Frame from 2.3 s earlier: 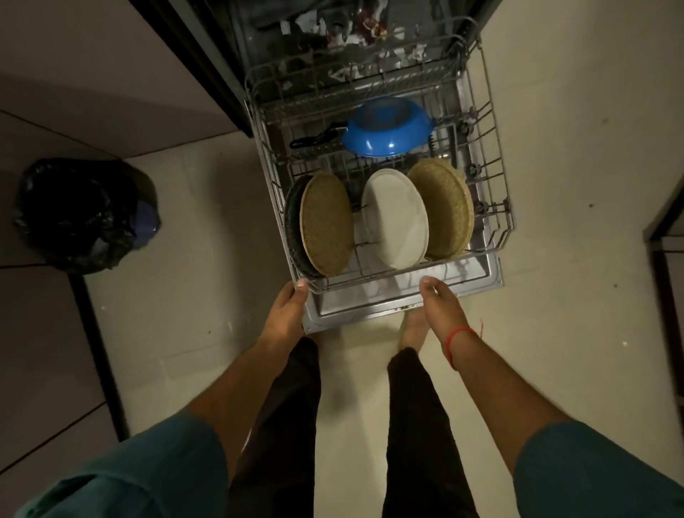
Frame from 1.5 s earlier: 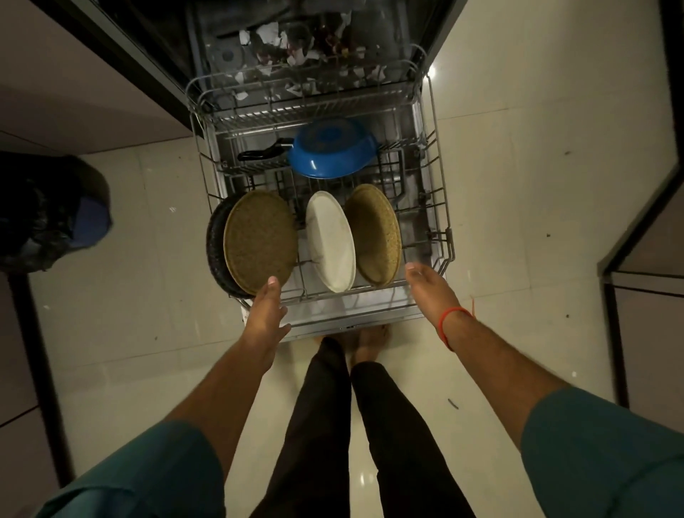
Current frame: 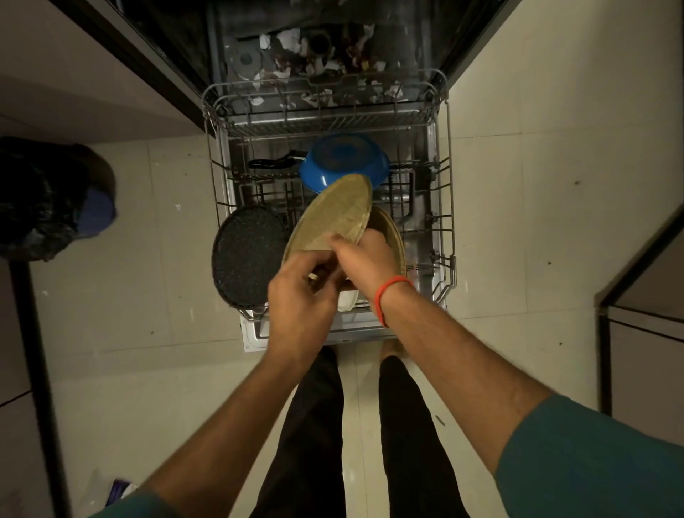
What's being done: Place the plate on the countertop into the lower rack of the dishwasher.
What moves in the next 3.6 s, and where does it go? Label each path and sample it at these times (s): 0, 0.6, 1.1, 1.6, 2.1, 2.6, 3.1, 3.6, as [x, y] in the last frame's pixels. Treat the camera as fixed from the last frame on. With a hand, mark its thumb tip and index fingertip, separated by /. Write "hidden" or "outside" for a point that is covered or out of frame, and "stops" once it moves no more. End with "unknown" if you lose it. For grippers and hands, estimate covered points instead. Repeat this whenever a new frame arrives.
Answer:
tan speckled plate: [327, 222] [463, 190] [439, 234] [430, 249] stops
left hand: [342, 273]/[341, 258] [343, 289]/[338, 262] [349, 286]/[343, 252] [346, 285]/[338, 250] [335, 291]/[322, 261] [312, 304]/[301, 299] [275, 308]/[287, 328] [268, 285]/[282, 304]
right hand: [327, 232]/[324, 244] [481, 215]/[482, 211] [458, 246]/[459, 241] [446, 259]/[444, 255] [447, 261]/[443, 255] [442, 282]/[433, 287] [419, 290]/[400, 310] [421, 265]/[400, 281]

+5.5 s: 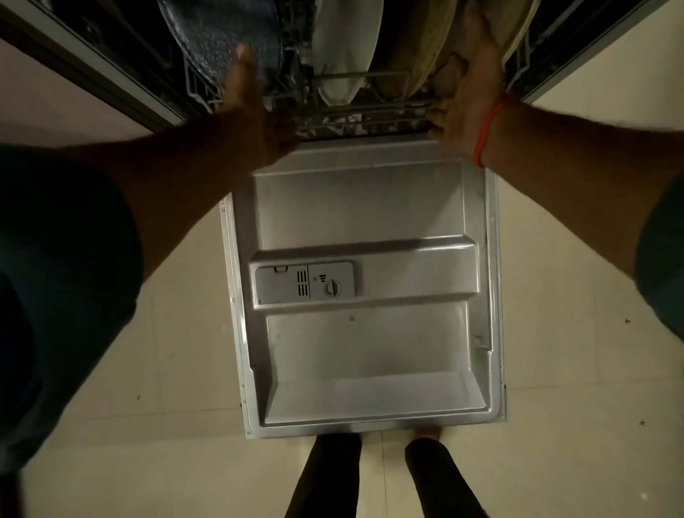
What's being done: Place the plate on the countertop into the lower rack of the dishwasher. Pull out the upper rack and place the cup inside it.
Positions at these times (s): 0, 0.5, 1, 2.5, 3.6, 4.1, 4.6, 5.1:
upper dishwasher rack: hidden hidden outside outside outside outside outside [405, 22]

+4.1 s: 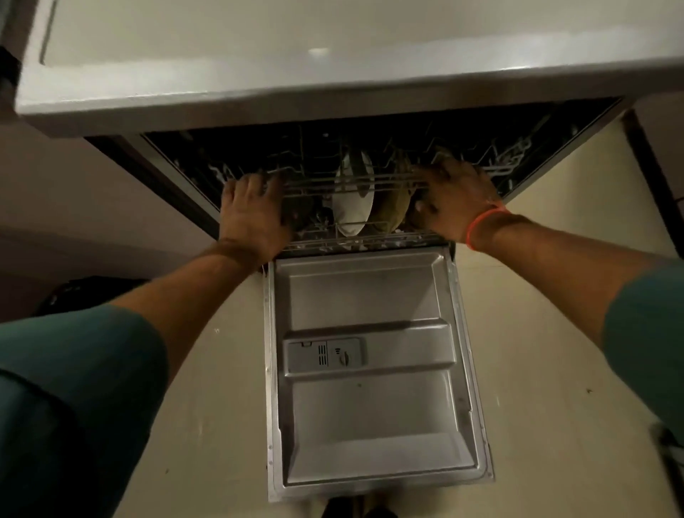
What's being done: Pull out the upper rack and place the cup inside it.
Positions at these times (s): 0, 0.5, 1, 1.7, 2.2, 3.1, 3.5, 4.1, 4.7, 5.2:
upper dishwasher rack: [369, 166] [364, 190] [381, 241] [373, 240] [374, 297] [390, 262] stops
left hand: [294, 218]/[279, 174] [281, 248]/[281, 246] [303, 361]/[308, 341] [290, 359]/[298, 352] [290, 492]/[303, 480] outside/[272, 512] outside unknown
right hand: [421, 205]/[419, 162] [439, 239]/[429, 234] [471, 337]/[462, 326] [457, 344]/[450, 341] [471, 473]/[460, 468] outside/[447, 461] outside/[393, 465] unknown

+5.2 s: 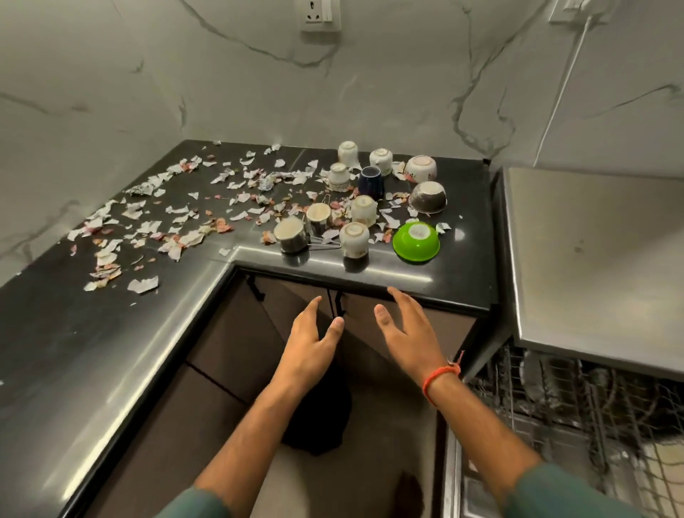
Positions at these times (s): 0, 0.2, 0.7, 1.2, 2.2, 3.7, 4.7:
steel cup with wire handle: [291, 235] [291, 235] [291, 235] [292, 230] [318, 228] [507, 382] [533, 402]
white cup with gold ring: [355, 239] [355, 239] [355, 239] [349, 235] [393, 240] outside outside
left hand: [340, 318]/[318, 293] [356, 295]/[334, 273] [333, 246]/[314, 229] [306, 238]/[287, 213] [334, 238]/[312, 205] [519, 422]/[540, 358] [535, 431]/[579, 386]
right hand: [377, 307]/[389, 285] [388, 282]/[399, 264] [360, 246]/[372, 226] [331, 236]/[338, 208] [374, 241]/[391, 212] [532, 517]/[565, 500] [541, 516]/outside

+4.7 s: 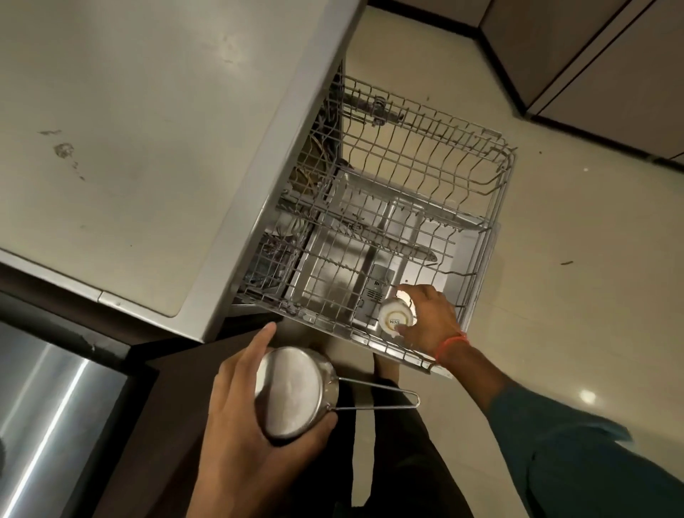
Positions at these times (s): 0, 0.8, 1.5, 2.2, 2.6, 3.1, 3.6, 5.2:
steel cup with wire handle: [296, 392] [390, 250] [389, 223] [394, 225] stops
left hand: [337, 441]/[284, 326] [416, 306]/[368, 216] [428, 313]/[390, 250] [418, 299]/[383, 239] [369, 305]/[323, 245] outside outside outside
right hand: [396, 330]/[399, 289] [440, 256]/[429, 265] [420, 232]/[415, 237] [434, 211]/[425, 211] [400, 217]/[392, 209] [38, 420]/[2, 395] outside outside

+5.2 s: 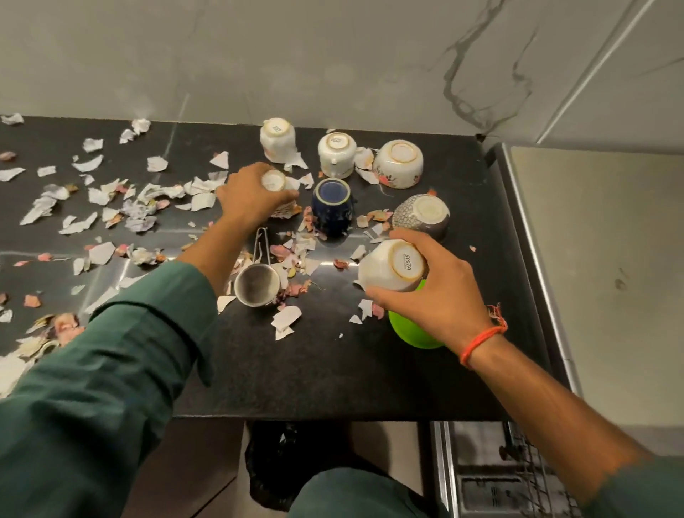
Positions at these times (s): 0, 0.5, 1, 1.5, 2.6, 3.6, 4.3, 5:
white cup with gold ring: [391, 267] outside outside outside outside outside stops
white cup with patterned rim: [277, 188] [424, 334] outside outside [577, 515] [610, 488] [602, 490] [653, 517]
right hand: [364, 292]/[386, 236] [671, 459]/outside outside outside outside outside outside outside

